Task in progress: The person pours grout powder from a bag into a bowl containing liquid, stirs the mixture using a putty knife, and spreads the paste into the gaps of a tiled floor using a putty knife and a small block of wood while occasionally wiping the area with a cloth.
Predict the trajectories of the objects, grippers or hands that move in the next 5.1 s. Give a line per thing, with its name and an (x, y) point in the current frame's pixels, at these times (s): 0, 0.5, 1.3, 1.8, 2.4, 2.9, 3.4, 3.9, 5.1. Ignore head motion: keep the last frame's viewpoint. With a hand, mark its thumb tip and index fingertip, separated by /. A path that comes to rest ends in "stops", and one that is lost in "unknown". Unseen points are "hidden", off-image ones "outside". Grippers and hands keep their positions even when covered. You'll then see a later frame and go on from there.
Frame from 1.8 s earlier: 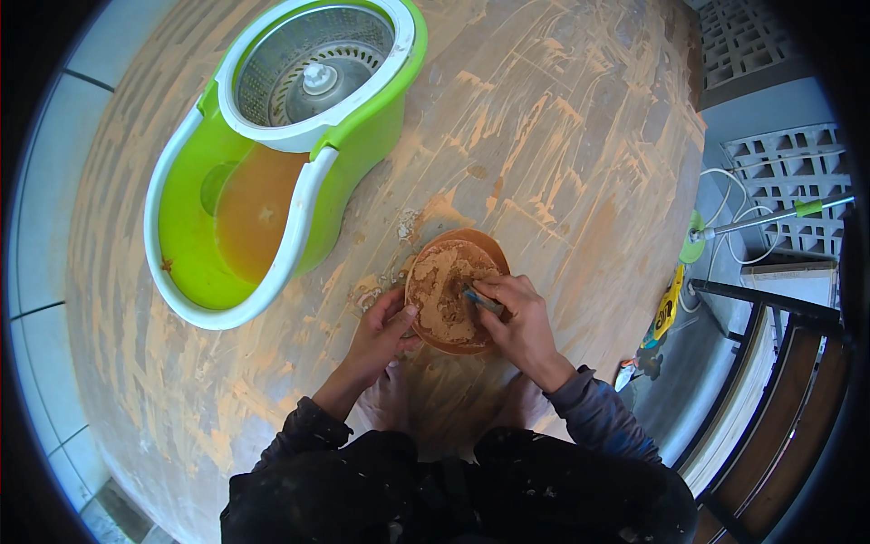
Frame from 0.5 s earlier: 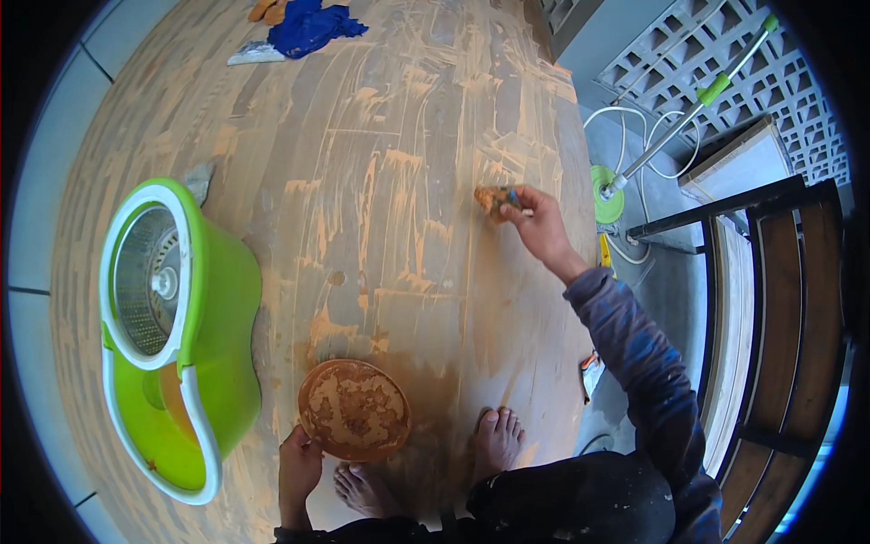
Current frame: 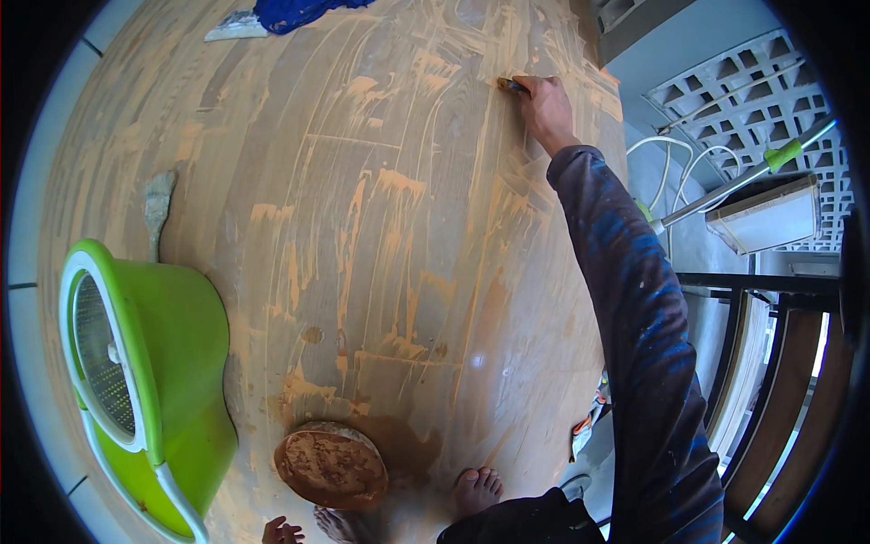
round orange bowl of grout: (330, 465) (330, 465) (330, 465) (330, 465) (330, 465) (330, 465) (329, 463) (322, 465) (297, 469)
small grout-covered spreader block: (511, 86) (513, 69) (516, 76) (466, 321) (477, 300) (461, 347) (409, 372) (431, 351) (412, 338)
left hand: (283, 524)/(283, 516) (280, 521)/(281, 515) (273, 505)/(275, 498) (266, 494)/(267, 488) (256, 499)/(256, 490) (263, 494)/(263, 485) (294, 483)/(302, 471) (289, 483)/(295, 474) (272, 487)/(276, 478)
right hand: (526, 97)/(517, 81) (530, 78)/(522, 67) (535, 84)/(527, 72) (500, 337)/(481, 315) (501, 306)/(487, 287) (494, 363)/(471, 345) (437, 384)/(417, 367) (468, 363)/(432, 357) (455, 353)/(429, 338)

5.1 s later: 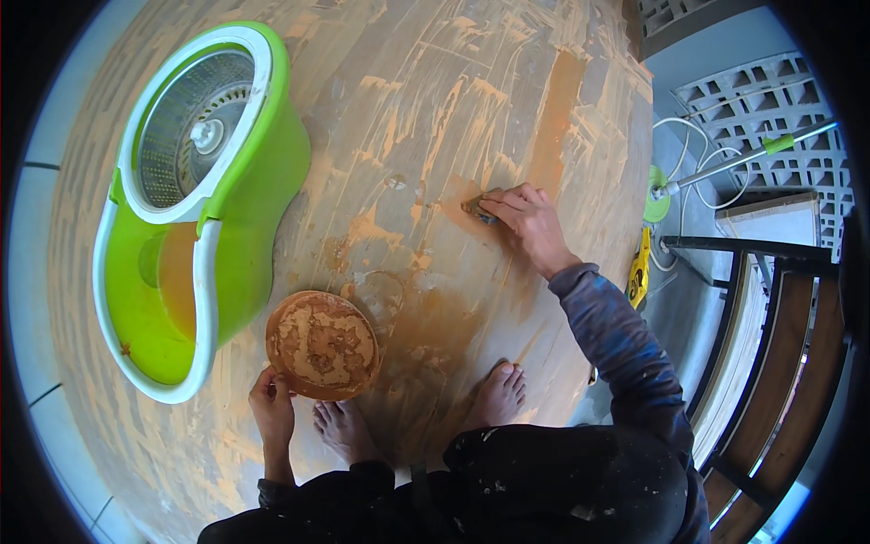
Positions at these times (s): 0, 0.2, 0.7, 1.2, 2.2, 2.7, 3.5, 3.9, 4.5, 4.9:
small grout-covered spreader block: (480, 209) (517, 261) (427, 268) (421, 239) (494, 84) (495, 76) (482, 95) (487, 81) (467, 109) (411, 327)
left hand: (280, 376)/(286, 368) (280, 379)/(286, 370) (282, 381)/(287, 370) (282, 381)/(288, 372) (286, 381)/(292, 373) (284, 385)/(291, 381) (281, 389)/(288, 385) (286, 389)/(291, 382) (287, 399)/(288, 386) (297, 390)/(293, 379)
right hand: (514, 232)/(498, 208) (539, 273)/(522, 259) (449, 278)/(435, 261) (437, 243)/(433, 230) (498, 104)/(492, 89) (510, 96)/(499, 81) (497, 99)/(488, 85) (506, 91)/(496, 81) (484, 116)/(474, 102) (435, 319)/(413, 305)

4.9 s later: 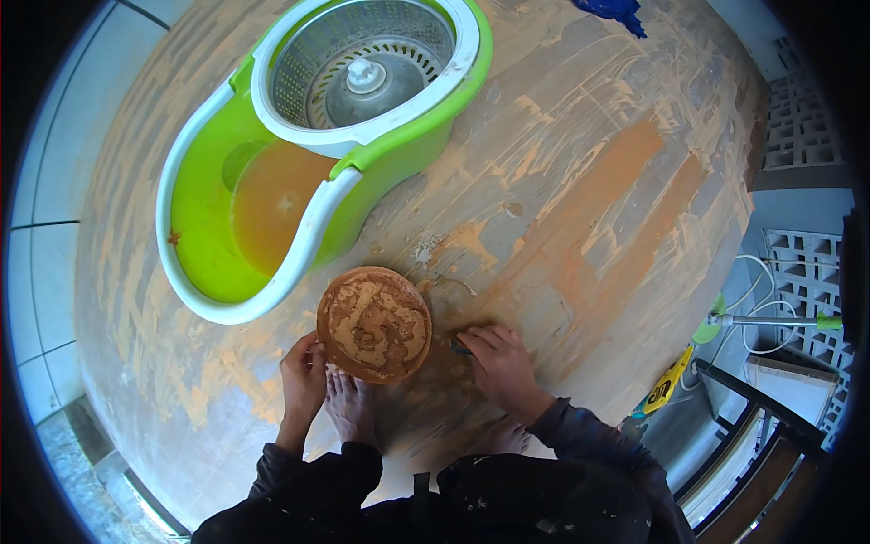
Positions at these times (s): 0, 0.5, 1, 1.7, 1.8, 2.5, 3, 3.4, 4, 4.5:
round orange bowl of grout: (374, 324) (347, 332) (340, 328) (330, 330) (335, 327) (340, 326) (340, 321) (373, 332) (414, 337) (408, 331)
small grout-covered spreader block: (462, 343) (428, 236) (468, 184) (453, 271) (435, 335) (508, 298) (433, 396) (572, 328) (592, 297) (510, 399)
left hand: (321, 346)/(321, 333) (299, 352)/(301, 342) (294, 345)/(295, 338) (289, 348)/(291, 342) (296, 345)/(300, 339) (304, 349)/(311, 343) (311, 349)/(316, 345) (321, 343)/(328, 341) (357, 346)/(362, 343) (357, 331)/(362, 327)
right hand: (486, 345)/(474, 325) (443, 254)/(432, 229) (480, 210)/(469, 187) (472, 282)/(458, 266) (462, 334)/(446, 320) (501, 318)/(503, 294) (438, 400)/(431, 386) (570, 354)/(577, 336) (592, 324)/(594, 303) (509, 416)/(511, 395)

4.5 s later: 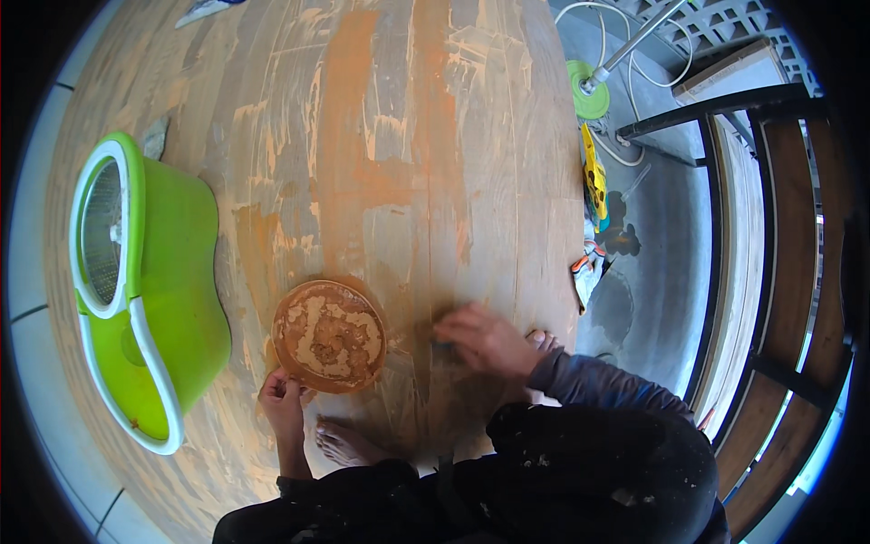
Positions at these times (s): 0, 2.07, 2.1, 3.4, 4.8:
small grout-covered spreader block: (444, 330) (519, 219) (514, 240) (570, 198) (507, 224)
right hand: (459, 345)/(440, 327) (538, 243)/(528, 220) (534, 263)/(523, 240) (584, 227)/(579, 201) (526, 232)/(514, 216)

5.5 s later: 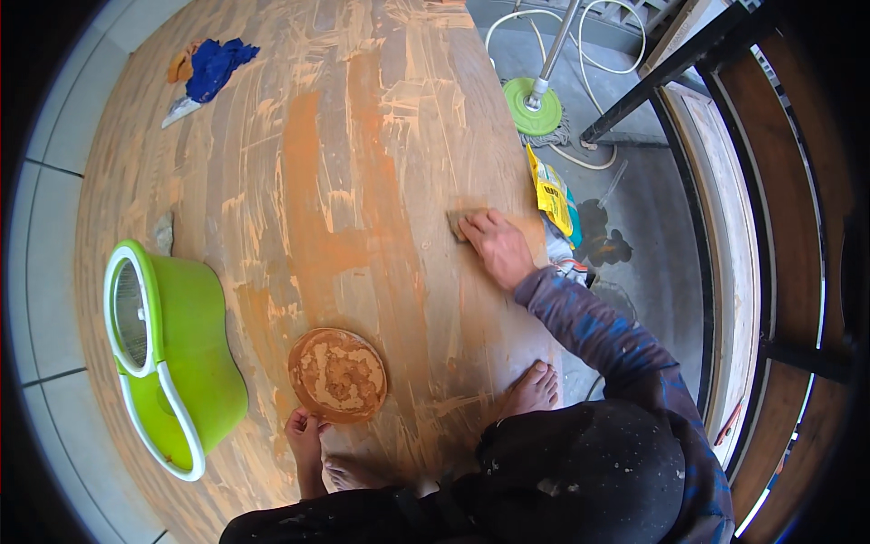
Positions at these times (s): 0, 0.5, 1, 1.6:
small grout-covered spreader block: (459, 223) (459, 176) (478, 301) (475, 280)
right hand: (480, 241)/(465, 229) (480, 186)/(463, 176) (489, 317)/(482, 303) (492, 296)/(480, 277)

